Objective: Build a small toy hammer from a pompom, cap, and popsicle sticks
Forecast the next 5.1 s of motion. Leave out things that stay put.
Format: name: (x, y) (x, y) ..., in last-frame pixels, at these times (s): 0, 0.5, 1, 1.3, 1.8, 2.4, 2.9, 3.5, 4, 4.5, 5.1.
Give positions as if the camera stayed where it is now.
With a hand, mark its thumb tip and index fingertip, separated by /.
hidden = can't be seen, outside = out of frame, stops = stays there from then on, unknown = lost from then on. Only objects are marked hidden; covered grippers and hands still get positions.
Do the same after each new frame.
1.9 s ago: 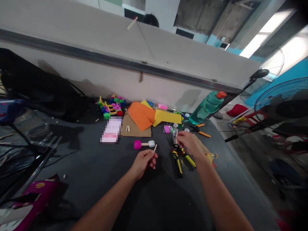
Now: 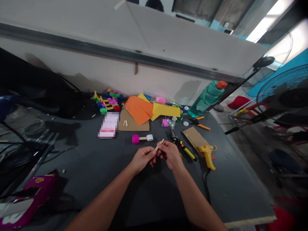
left hand: (157, 151)/(157, 156) (157, 151)/(156, 158) (156, 154)/(157, 157) (157, 152)/(157, 157) (156, 152)/(155, 159) (157, 152)/(160, 148) (156, 151)/(155, 158) (158, 152)/(158, 157) stops

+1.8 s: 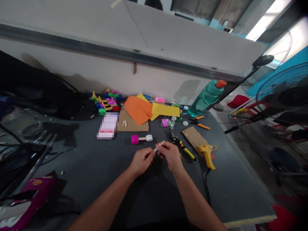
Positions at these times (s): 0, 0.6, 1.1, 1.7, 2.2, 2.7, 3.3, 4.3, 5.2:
yellow and black snips: (180, 143) (180, 143) (180, 143) (180, 143) (180, 143) (180, 143) (180, 143) (177, 145) (170, 171)
left hand: (155, 153)/(154, 159) (156, 152)/(160, 148) (155, 152)/(155, 159) (157, 153)/(157, 158) (157, 153)/(158, 158) (156, 153)/(159, 156) (156, 154)/(158, 157) (153, 152)/(155, 156) (152, 152)/(154, 157)
right hand: (157, 146)/(157, 147) (155, 148)/(154, 149) (155, 149)/(153, 150) (155, 149)/(154, 149) (155, 148)/(155, 150) (155, 147)/(156, 151) (154, 148)/(155, 151) (173, 158)/(184, 144) (176, 189)/(172, 178)

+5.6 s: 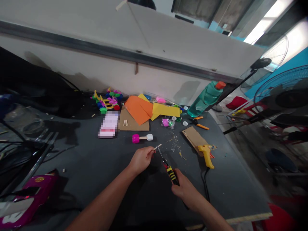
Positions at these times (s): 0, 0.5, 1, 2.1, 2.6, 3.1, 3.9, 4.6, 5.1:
longer popsicle stick piece: (158, 146) (159, 148) (160, 149) (162, 150) (163, 150) (163, 150) (163, 150) (164, 150) (160, 148)
left hand: (153, 151)/(154, 156) (154, 152)/(154, 157) (155, 152)/(155, 158) (157, 152)/(156, 158) (157, 153)/(160, 154) (156, 152)/(160, 154) (157, 152)/(160, 152) stops
right hand: (175, 187)/(171, 179) (177, 189)/(173, 180) (176, 191)/(171, 183) (173, 196)/(170, 187) (172, 195)/(169, 184) unknown

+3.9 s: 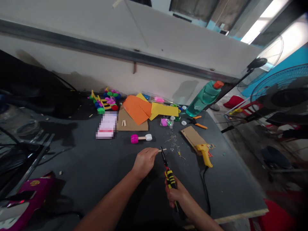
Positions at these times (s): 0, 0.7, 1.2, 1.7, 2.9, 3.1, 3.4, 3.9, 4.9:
short popsicle stick piece: (159, 151) (160, 151) (158, 148) (155, 147) (153, 148) (153, 148) (153, 147) (152, 148) (152, 144)
longer popsicle stick piece: (162, 150) (163, 150) (160, 148) (157, 147) (155, 149) stops
left hand: (156, 152)/(160, 152) (156, 153)/(161, 152) (157, 151)/(159, 151) (156, 148)/(158, 151) (155, 149)/(155, 154) (156, 149)/(155, 153) (156, 148)/(155, 152) (155, 149)/(154, 152) (154, 145)/(153, 149)
right hand: (168, 193)/(166, 183) (167, 184)/(165, 177) (166, 185)/(166, 178) (165, 189)/(165, 179) (164, 187)/(166, 177) stops

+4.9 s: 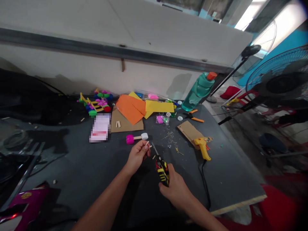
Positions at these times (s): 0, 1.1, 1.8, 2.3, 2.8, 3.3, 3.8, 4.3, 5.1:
yellow and black snips: (161, 167) (159, 166) (159, 166) (160, 167) (162, 165) (172, 144) (176, 143) stops
short popsicle stick piece: (147, 144) (146, 143) (145, 142) (146, 143) (145, 142) (146, 143) (151, 146) (153, 149) (153, 148)
left hand: (149, 145)/(149, 149) (149, 144)/(148, 149) (148, 143)/(147, 148) (148, 144)/(147, 149) (147, 143)/(147, 148) (147, 143)/(148, 148) (152, 147)/(152, 155) (152, 149)/(156, 155) (153, 152)/(155, 156)
right hand: (163, 184)/(165, 174) (162, 182)/(163, 173) (163, 184)/(163, 175) (163, 185)/(162, 172) (165, 178)/(165, 170) (171, 151)/(177, 140) (153, 146)/(150, 145) (156, 144)/(154, 145) (155, 148)/(153, 147)

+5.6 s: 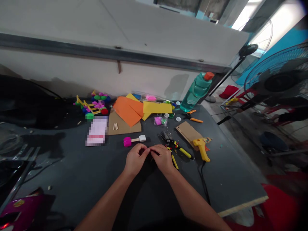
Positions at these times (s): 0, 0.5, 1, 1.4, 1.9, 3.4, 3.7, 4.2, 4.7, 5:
left hand: (148, 149)/(147, 151) (146, 147)/(147, 150) (148, 151)/(150, 155) (150, 153)/(150, 156) (151, 153)/(150, 160) (151, 153)/(153, 150) (147, 150)/(149, 149) (145, 154)/(152, 153) stops
right hand: (152, 150)/(148, 150) (154, 147)/(153, 146) (156, 146)/(155, 146) (155, 146)/(155, 146) (153, 149)/(152, 148) (152, 151)/(152, 152) (151, 150)/(152, 148) (150, 154)/(148, 151) (151, 151)/(151, 151) (159, 148)/(162, 142)

